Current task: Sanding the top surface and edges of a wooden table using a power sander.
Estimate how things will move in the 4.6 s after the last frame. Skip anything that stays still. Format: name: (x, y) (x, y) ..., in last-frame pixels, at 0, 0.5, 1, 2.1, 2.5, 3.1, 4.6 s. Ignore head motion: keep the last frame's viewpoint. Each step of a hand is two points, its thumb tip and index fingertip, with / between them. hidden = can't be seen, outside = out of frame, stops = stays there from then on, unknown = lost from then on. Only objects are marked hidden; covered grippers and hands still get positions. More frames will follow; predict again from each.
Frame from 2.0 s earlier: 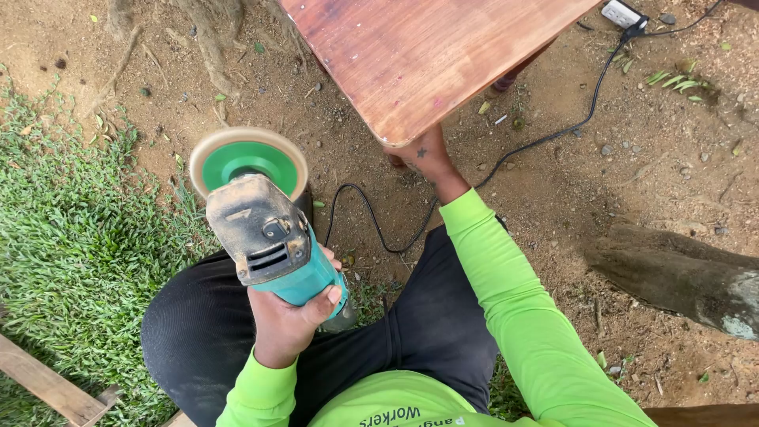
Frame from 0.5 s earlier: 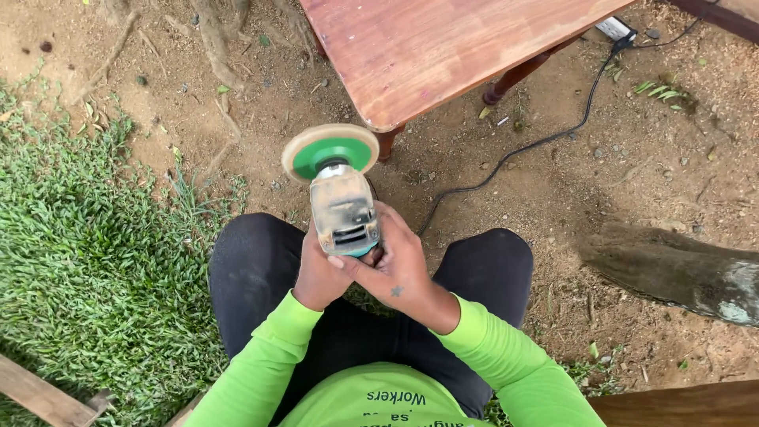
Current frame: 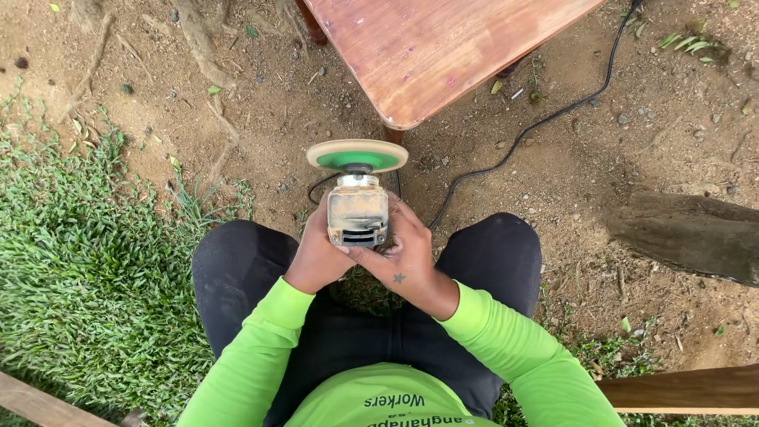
teal power sander with green disc: (357, 202) (356, 200) (358, 183) (358, 177) (345, 175) (356, 176) (365, 202)
left hand: (374, 237)/(360, 195) (374, 228)/(364, 187) (374, 220)/(365, 181) (377, 215)/(365, 174) (365, 211)/(355, 179) (375, 208)/(360, 171) (391, 236)/(368, 188)
right hand: (348, 245)/(365, 196) (342, 234)/(364, 190) (347, 222)/(374, 175) (350, 217)/(371, 171) (343, 216)/(369, 163) (352, 215)/(374, 164) (367, 241)/(378, 192)

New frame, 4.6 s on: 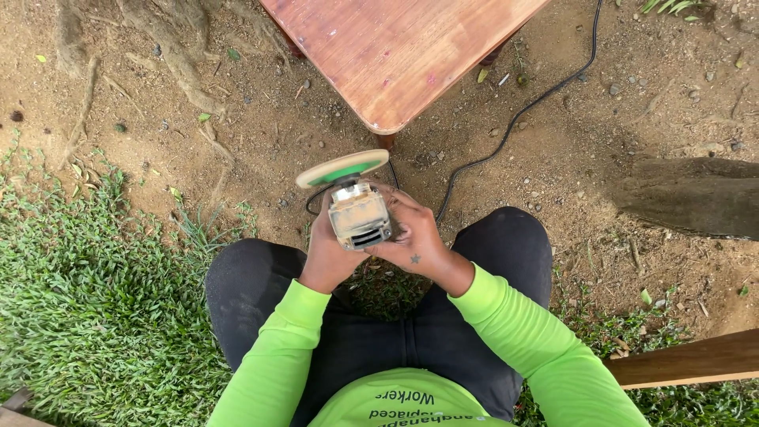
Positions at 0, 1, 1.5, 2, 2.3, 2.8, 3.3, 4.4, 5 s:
teal power sander with green disc: (355, 206) (383, 206) (388, 206) (396, 197) (412, 214) (320, 244) (214, 157) (194, 100) (251, 241)
wooden table: (397, 45) (397, 45) (397, 45) (397, 45) (397, 45) (397, 45) outside outside (453, 86)
left hand: (385, 236)/(356, 192) (409, 226)/(376, 194) (413, 228)/(377, 195) (414, 220)/(380, 188) (426, 234)/(395, 201) (383, 259)/(351, 239) (301, 192)/(247, 139) (259, 145)/(225, 95) (329, 272)/(297, 241)
right hand: (362, 245)/(366, 195) (373, 244)/(390, 192) (377, 247)/(392, 197) (384, 244)/(396, 197) (395, 258)/(406, 212) (526, 133)/(522, 75) outside (647, 2)/outside (315, 334)/(322, 225)

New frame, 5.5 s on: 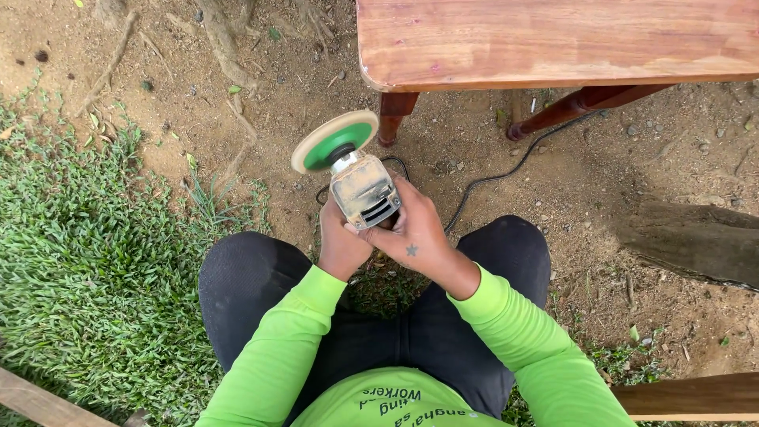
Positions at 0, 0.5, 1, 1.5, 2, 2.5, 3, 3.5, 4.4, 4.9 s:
teal power sander with green disc: (356, 178) (364, 177) (353, 172) (359, 171) (361, 171) (368, 167) (403, 167) (363, 166) (373, 159) (398, 159)
left hand: (388, 211)/(367, 175) (389, 209)/(371, 173) (380, 209)/(367, 177) (381, 205)/(368, 166) (383, 203)/(369, 163) (389, 201)/(375, 155) (413, 194)/(397, 158) (387, 192)/(367, 156) (398, 190)/(379, 151) (412, 192)/(390, 149)
right hand: (354, 229)/(373, 173) (352, 217)/(378, 166) (354, 212)/(375, 157) (358, 211)/(374, 160) (357, 208)/(373, 161) (361, 203)/(378, 159) (387, 204)/(404, 174) (361, 206)/(376, 163) (371, 204)/(385, 167) (384, 201)/(399, 171)

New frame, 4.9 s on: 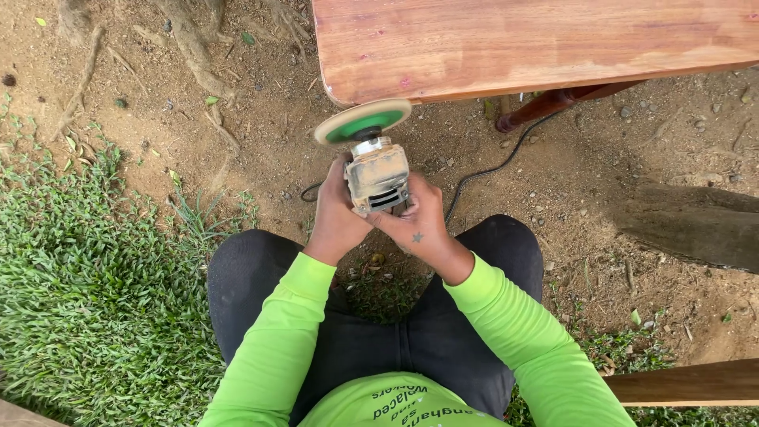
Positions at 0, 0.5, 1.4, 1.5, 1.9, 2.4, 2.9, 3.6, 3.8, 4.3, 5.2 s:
teal power sander with green disc: (375, 164) (343, 168) (334, 165) (335, 164) (345, 163) (350, 160) (337, 167) (342, 160) (322, 158) (349, 166) (372, 150)
left hand: (392, 196)/(365, 154) (370, 203)/(344, 158) (356, 201)/(334, 151) (357, 201)/(331, 148) (360, 196)/(340, 154) (362, 193)/(343, 152) (352, 193)/(332, 154) (358, 190)/(338, 149) (348, 192)/(324, 145) (372, 202)/(351, 155) (389, 195)/(374, 147)
right hand: (364, 209)/(377, 176) (342, 216)/(352, 175) (326, 209)/(337, 169) (326, 207)/(338, 169) (332, 206)/(345, 170) (335, 203)/(348, 167) (327, 207)/(341, 168) (331, 201)/(345, 161) (322, 201)/(333, 159) (343, 212)/(362, 162) (361, 202)/(378, 161)

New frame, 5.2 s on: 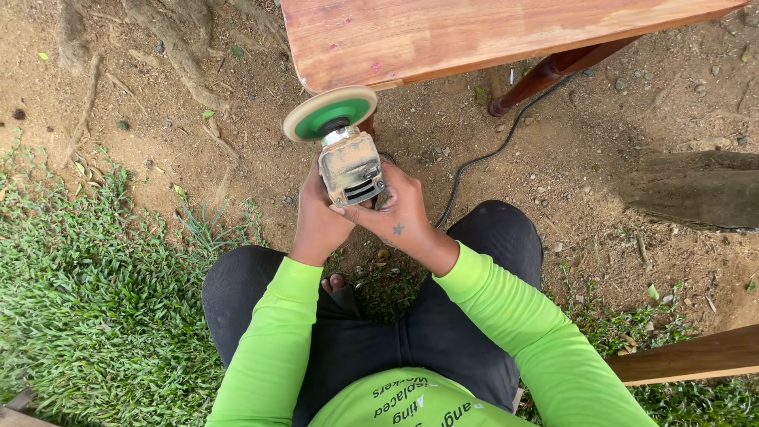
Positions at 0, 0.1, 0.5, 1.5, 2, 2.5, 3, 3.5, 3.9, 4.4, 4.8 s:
teal power sander with green disc: (345, 154) (345, 153) (349, 151) (336, 153) (384, 137) (333, 147) (388, 126) (359, 125) (381, 119) (383, 116) (400, 113)
left hand: (369, 197)/(349, 151) (368, 197)/(349, 150) (372, 195)/(350, 147) (365, 189)/(336, 145) (400, 175)/(377, 136) (364, 181)/(335, 142) (405, 167)/(381, 130) (385, 166)/(359, 129) (400, 160)/(378, 120) (404, 160)/(382, 119) (417, 155)/(396, 120)
right hand: (338, 206)/(352, 165) (339, 205)/(352, 166) (341, 204)/(354, 162) (338, 202)/(351, 165) (371, 191)/(386, 151) (337, 198)/(346, 149) (377, 182)/(390, 143) (359, 181)/(371, 132) (372, 176)/(387, 131) (377, 174)/(392, 126) (389, 172)/(403, 126)

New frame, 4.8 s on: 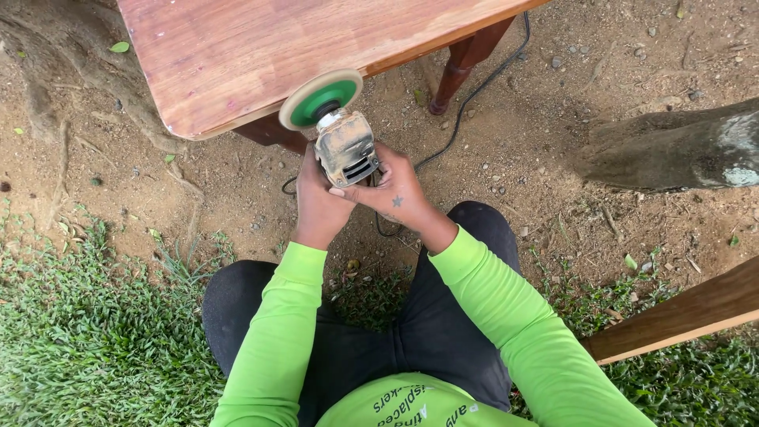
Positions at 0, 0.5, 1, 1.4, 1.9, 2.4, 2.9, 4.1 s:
teal power sander with green disc: (339, 136) (355, 123) (350, 123) (376, 111) (358, 117) (379, 106) (401, 96) (453, 58)
left hand: (363, 172)/(337, 143) (378, 161)/(351, 132) (374, 160)/(346, 131) (393, 152)/(368, 122) (381, 155)/(354, 126) (400, 151)/(374, 118) (418, 143)/(391, 109) (463, 117)/(439, 81)
right hand: (338, 193)/(347, 148) (350, 183)/(361, 135) (347, 182)/(358, 137) (370, 171)/(380, 128) (356, 177)/(366, 130) (373, 167)/(385, 117) (391, 159)/(403, 110) (435, 128)/(446, 79)

